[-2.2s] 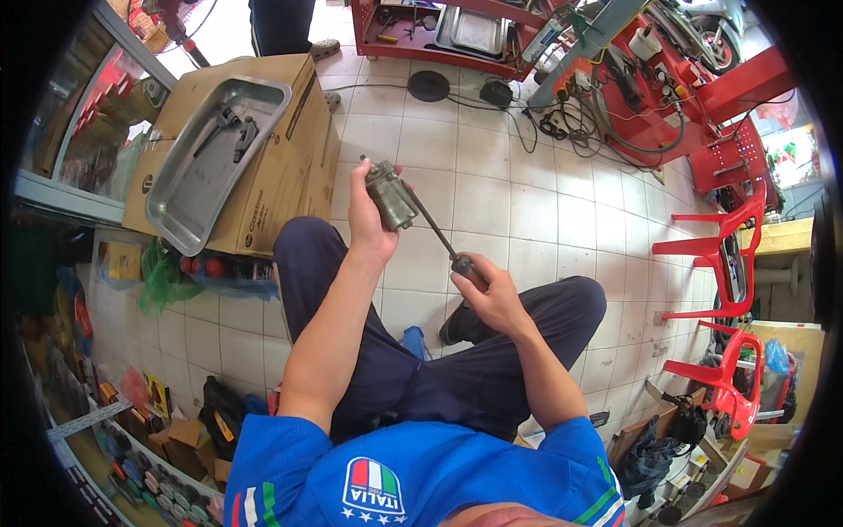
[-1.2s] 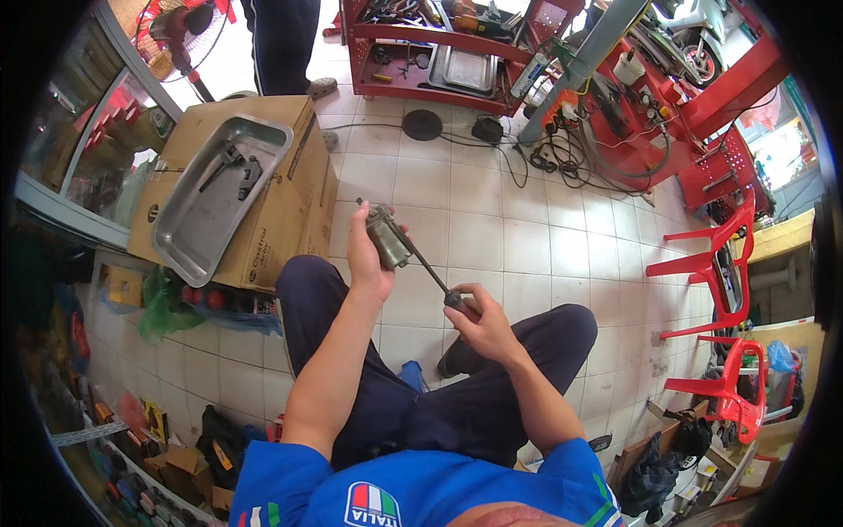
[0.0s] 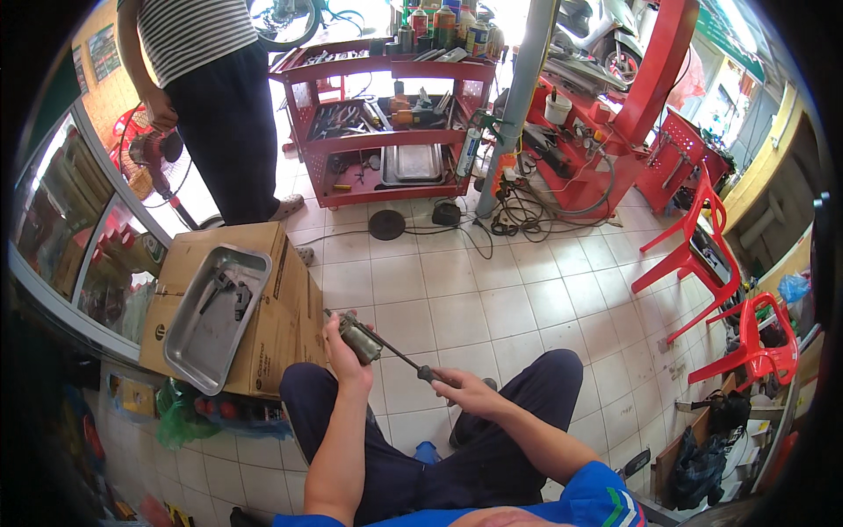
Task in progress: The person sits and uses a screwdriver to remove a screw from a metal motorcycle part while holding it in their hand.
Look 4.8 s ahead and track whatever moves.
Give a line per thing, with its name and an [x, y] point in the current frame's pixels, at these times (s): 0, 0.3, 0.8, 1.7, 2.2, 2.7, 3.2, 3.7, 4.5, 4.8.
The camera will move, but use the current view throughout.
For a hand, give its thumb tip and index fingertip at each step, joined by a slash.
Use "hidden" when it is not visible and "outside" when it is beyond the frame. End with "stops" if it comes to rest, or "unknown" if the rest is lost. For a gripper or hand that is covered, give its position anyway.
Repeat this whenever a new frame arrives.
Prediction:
long screwdriver with black and red handle: [412, 365] [408, 366] [403, 368] [399, 365] [399, 368] [404, 370] [402, 373] [400, 377] stops
left hand: [332, 317]/[348, 315] [327, 317]/[345, 315] [321, 320]/[339, 316] [314, 319]/[335, 316] [315, 319]/[336, 317] [321, 319]/[337, 315] [324, 319]/[338, 316] [330, 320]/[337, 319] stops
right hand: [430, 389]/[428, 373] [433, 384]/[431, 384] [428, 388]/[428, 383] [429, 383]/[425, 376] [425, 393]/[422, 387] [427, 385]/[423, 391] [420, 400]/[419, 397] [421, 405]/[418, 400] [420, 412]/[415, 405] [419, 403]/[412, 401]

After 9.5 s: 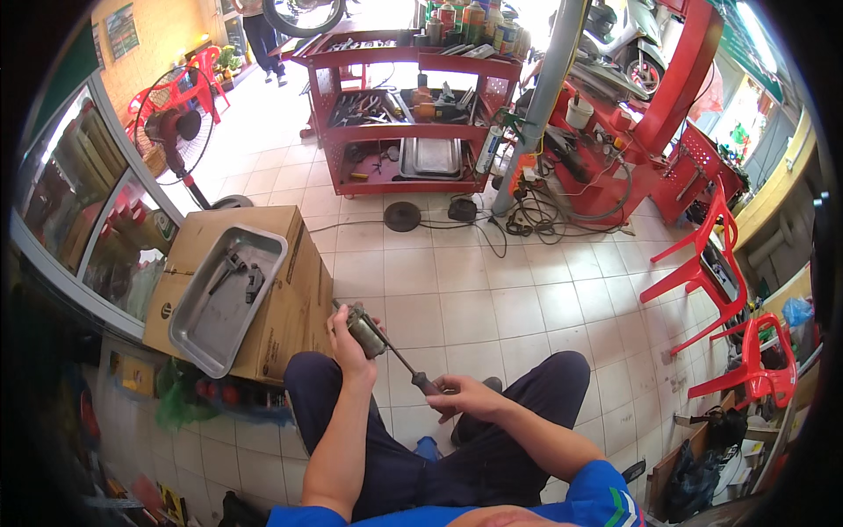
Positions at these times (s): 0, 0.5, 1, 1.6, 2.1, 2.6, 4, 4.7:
long screwdriver with black and red handle: [410, 369] [409, 367] [410, 368] [411, 368] [412, 370] [409, 369] [414, 368] [425, 380]
right hand: [429, 397]/[428, 394] [429, 388]/[425, 398] [429, 396]/[426, 394] [428, 400]/[428, 394] [426, 397]/[427, 399] [427, 398]/[427, 393] [427, 400]/[428, 392] [448, 411]/[444, 395]

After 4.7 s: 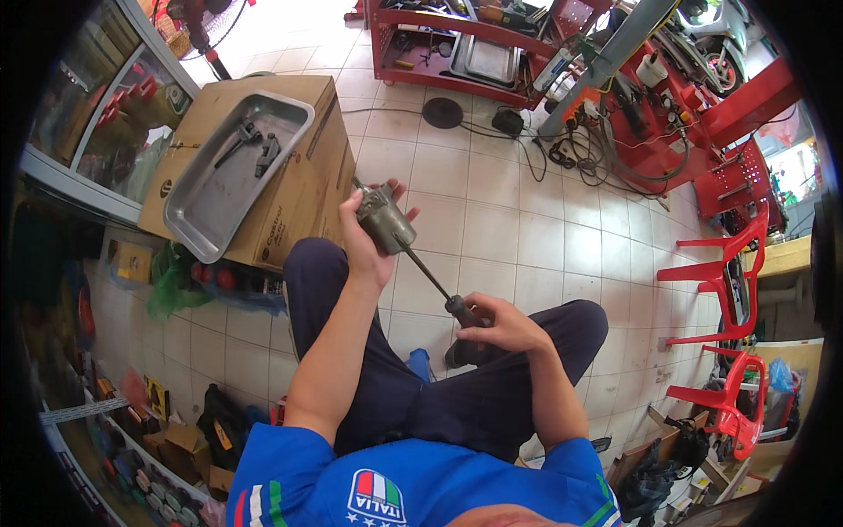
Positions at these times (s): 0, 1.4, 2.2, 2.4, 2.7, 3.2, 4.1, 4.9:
long screwdriver with black and red handle: [441, 291] [445, 273] [444, 270] [440, 268] stops
left hand: [355, 193]/[379, 186] [343, 192]/[384, 179] [346, 193]/[383, 180] [342, 193]/[379, 179] [338, 192]/[373, 176] unknown
right hand: [459, 333]/[458, 312] [459, 320]/[460, 303] [466, 307]/[462, 294] [462, 306]/[457, 297] [470, 297]/[459, 291] [461, 296]/[452, 302] [461, 290]/[452, 295] [463, 291]/[454, 295]

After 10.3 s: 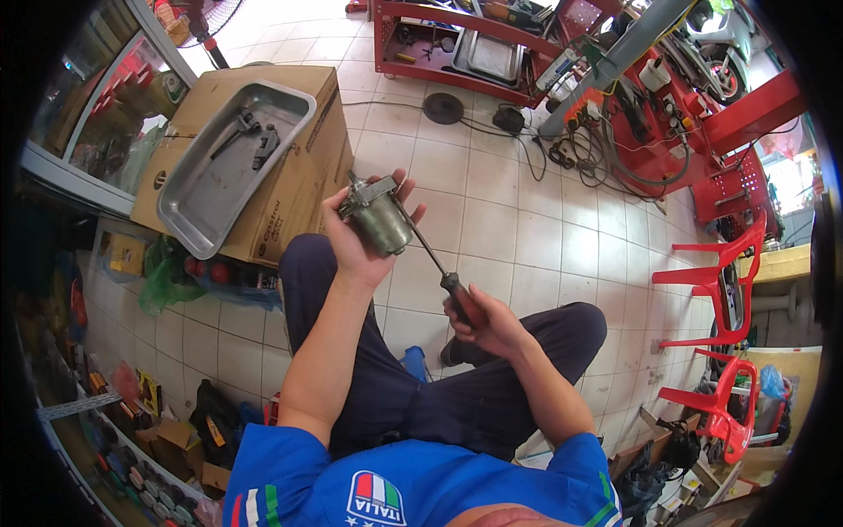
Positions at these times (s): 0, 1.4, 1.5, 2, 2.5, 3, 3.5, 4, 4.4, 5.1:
olive-gray metal starter motor: [377, 216] [390, 222] [390, 219] [385, 218] [384, 218] [388, 218] [382, 217] [455, 260] [466, 262] [418, 224]
long screwdriver with black and red handle: [440, 267] [446, 273] [446, 271] [444, 264] [445, 266] [444, 267] [487, 266] [490, 243] [526, 242] [480, 290]
left hand: [344, 191]/[377, 176] [359, 193]/[392, 182] [359, 192]/[391, 181] [353, 190]/[384, 179] [353, 190]/[383, 180] [359, 192]/[387, 184] [359, 187]/[384, 187] [430, 224]/[457, 237] [441, 222]/[459, 234] [376, 182]/[432, 186]
right hand: [462, 301]/[453, 299] [466, 290]/[456, 295] [468, 290]/[458, 293] [469, 285]/[460, 280] [474, 286]/[460, 283] [465, 292]/[456, 295] [461, 303]/[466, 310] [446, 284]/[472, 270] [476, 274]/[489, 273] [474, 319]/[486, 314]

